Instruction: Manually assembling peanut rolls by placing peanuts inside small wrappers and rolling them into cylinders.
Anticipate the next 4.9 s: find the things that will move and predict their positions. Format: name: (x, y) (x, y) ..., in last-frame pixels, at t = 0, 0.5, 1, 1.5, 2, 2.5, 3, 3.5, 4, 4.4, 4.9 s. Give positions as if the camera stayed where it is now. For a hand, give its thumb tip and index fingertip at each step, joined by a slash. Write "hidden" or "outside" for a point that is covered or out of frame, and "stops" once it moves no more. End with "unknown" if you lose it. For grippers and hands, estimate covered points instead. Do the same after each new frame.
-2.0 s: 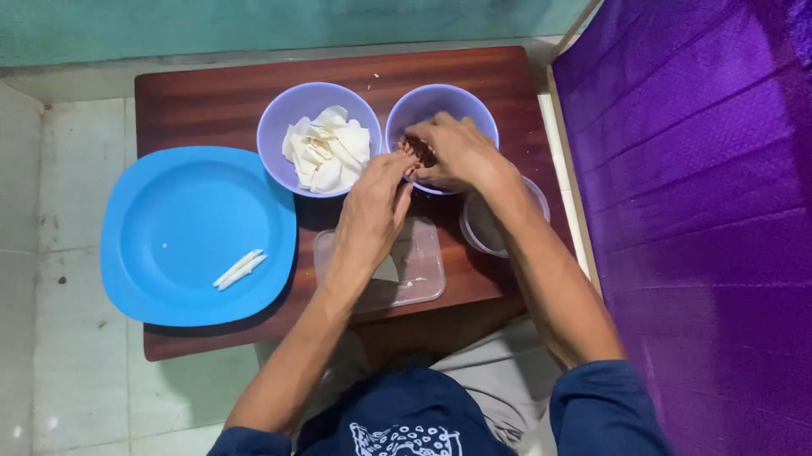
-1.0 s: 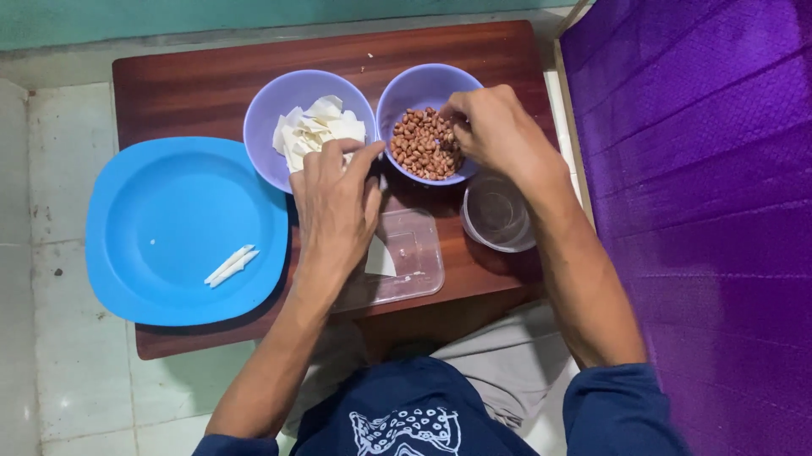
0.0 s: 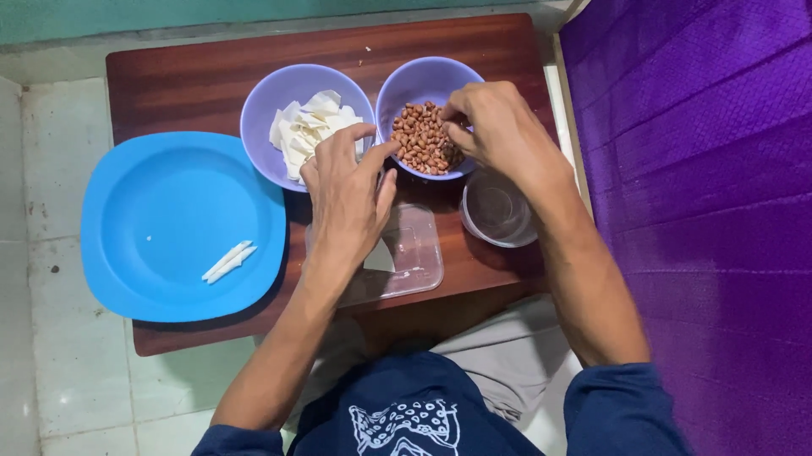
small white triangular wrapper: (381, 257) (381, 257) (369, 236) (358, 239) (369, 236) (370, 235) (364, 234) (366, 242) (368, 257) (375, 234) (372, 236)
left hand: (391, 177)/(397, 144) (378, 236)/(388, 227) (380, 255)/(381, 252) (382, 255)/(379, 252) (382, 253)/(379, 255) (385, 256)/(383, 250) (384, 253)/(384, 252) (381, 248)/(378, 251) (383, 240)/(376, 212) (384, 245)/(369, 217) (396, 246)/(389, 238)
right hand: (454, 132)/(451, 115) (412, 238)/(408, 239) (392, 253)/(388, 251) (393, 250)/(386, 245) (393, 256)/(387, 246) (391, 249)/(387, 249) (391, 250)/(386, 243) (405, 248)/(404, 240) (394, 238)/(393, 234) (405, 232)/(402, 232) (392, 232)/(391, 230)

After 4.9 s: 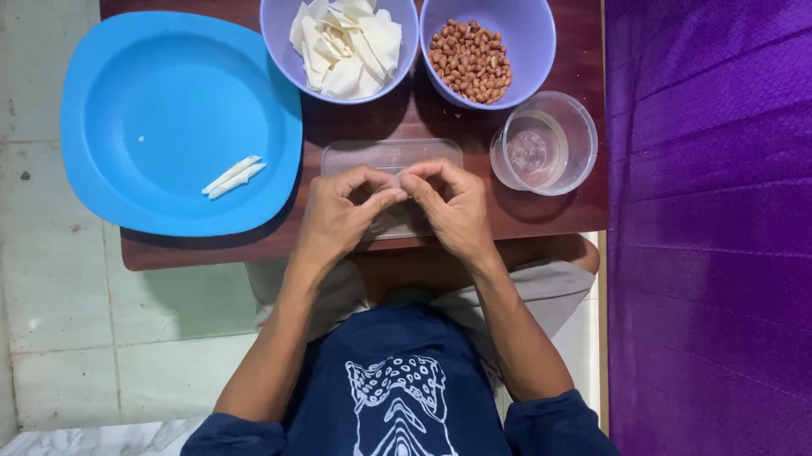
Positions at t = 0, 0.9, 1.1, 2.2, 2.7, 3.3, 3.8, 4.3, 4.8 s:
small white triangular wrapper: (396, 185) (399, 187) (397, 183) (390, 193) (394, 198) (422, 147) (403, 190) stops
left hand: (406, 196)/(400, 186) (389, 179)/(391, 192) (385, 175)/(387, 198) (377, 173)/(383, 198) (394, 186)/(395, 186) (395, 189)/(397, 183) (398, 185)/(398, 151) (392, 198)/(390, 170) (400, 205)/(395, 194)
right hand: (403, 179)/(402, 177) (407, 175)/(402, 169) (396, 191)/(402, 163) (398, 185)/(399, 177) (396, 182)/(398, 165) (443, 152)/(434, 153) (415, 208)/(421, 164) (416, 182)/(421, 147) (436, 171)/(410, 160)

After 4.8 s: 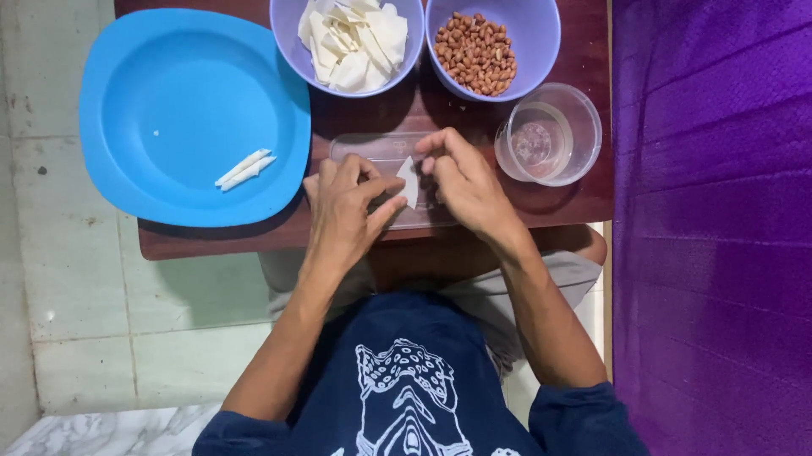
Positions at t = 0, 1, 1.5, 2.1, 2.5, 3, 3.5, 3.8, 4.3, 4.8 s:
small white triangular wrapper: (409, 181) (396, 163) stops
left hand: (406, 197)/(401, 186) (393, 184)/(394, 179) stops
right hand: (442, 164)/(416, 153) (403, 184)/(396, 175) (409, 180)/(408, 177) (406, 183)/(401, 179) (404, 185)/(400, 181) (404, 183)/(407, 182) (404, 185)/(405, 187) (405, 184)/(410, 183) (402, 183)/(407, 178) (401, 177)/(401, 177)

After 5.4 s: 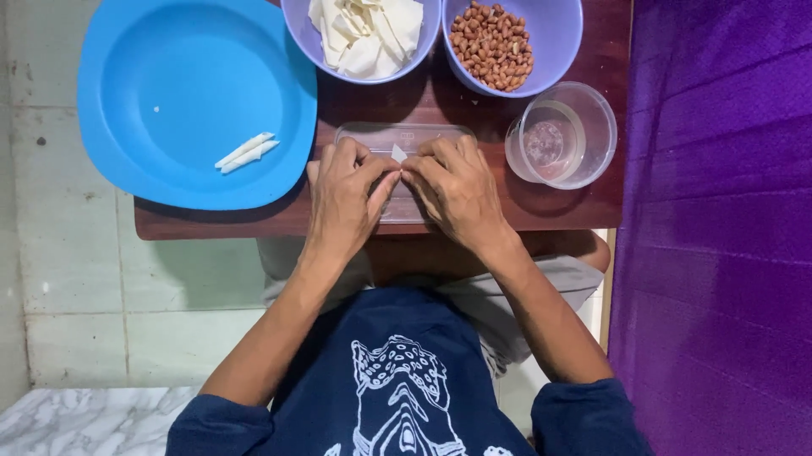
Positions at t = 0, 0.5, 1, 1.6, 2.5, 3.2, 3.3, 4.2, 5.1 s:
small white triangular wrapper: (398, 155) (399, 154) (398, 153) (395, 153) (414, 165) (404, 160) (407, 160) (473, 162) (489, 187)
left hand: (400, 171)/(397, 172) (401, 168)/(399, 167) (399, 166)/(397, 165) (395, 163)/(391, 162) (406, 171)/(415, 151) (409, 169)/(410, 161) (410, 168)/(413, 163) (475, 171)/(472, 170) (492, 196)/(494, 200)
right hand: (405, 170)/(407, 168) (404, 166)/(407, 166) (403, 163)/(406, 163) (400, 160)/(404, 164) (418, 158)/(406, 168) (419, 161)/(413, 152) (418, 163)/(413, 156) (585, 141)/(556, 144) (508, 181)/(506, 191)

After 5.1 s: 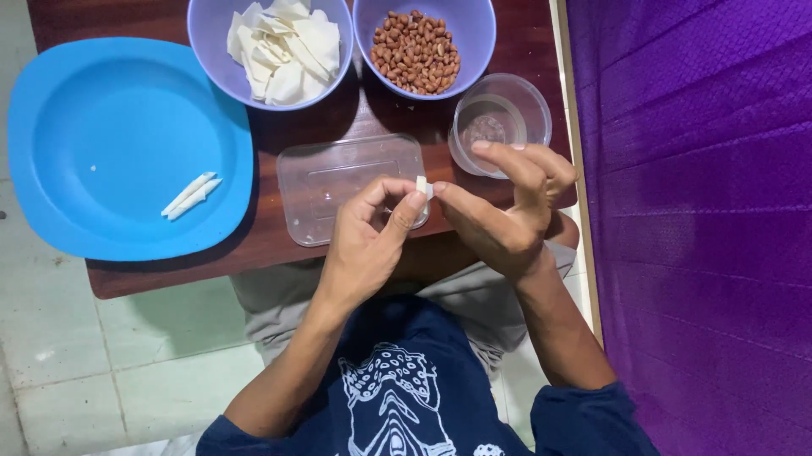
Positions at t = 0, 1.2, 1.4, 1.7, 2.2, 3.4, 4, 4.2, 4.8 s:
small white triangular wrapper: (422, 187) (410, 185) (409, 186) (406, 190) (401, 193) (372, 201) (152, 199) (136, 195) (138, 193)
left hand: (425, 196)/(431, 198) (419, 197)/(410, 191) (420, 199)/(409, 192) (418, 202)/(404, 193) (418, 205)/(401, 194) (394, 217)/(372, 206) (87, 207)/(90, 195) (87, 206)/(85, 181) (117, 204)/(109, 172)
right hand: (437, 179)/(436, 189) (442, 201)/(454, 166) (436, 205)/(448, 173) (428, 209)/(441, 179) (428, 215)/(440, 193) (393, 209)/(412, 159) (171, 196)/(116, 165) (164, 195)/(78, 162) (166, 179)/(84, 147)

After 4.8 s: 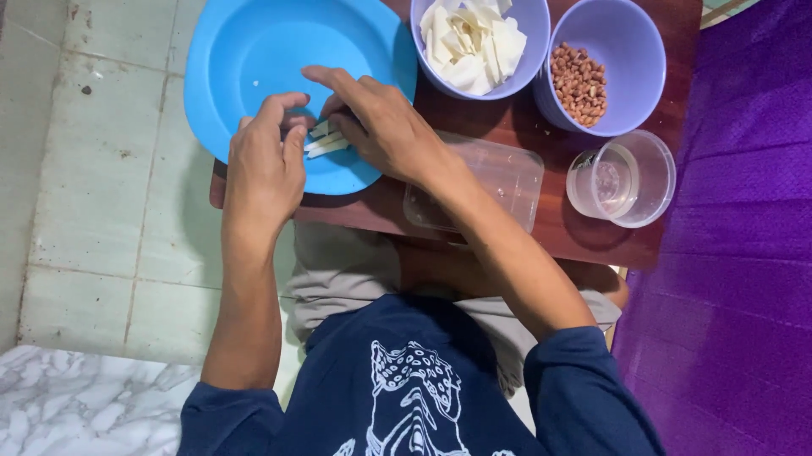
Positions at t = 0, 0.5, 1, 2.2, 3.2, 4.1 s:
small white triangular wrapper: (321, 129) (325, 127) (326, 116) (509, 202) (510, 204) (508, 209)
left hand: (297, 132)/(305, 100) (315, 139)/(310, 99) (316, 128)/(305, 84) (502, 221)/(500, 210) (502, 212)/(494, 213) (492, 218)/(487, 215)
right hand: (342, 125)/(309, 71) (341, 125)/(305, 78) (339, 128)/(320, 71) (512, 224)/(528, 193) (506, 222)/(525, 199) (513, 214)/(521, 190)

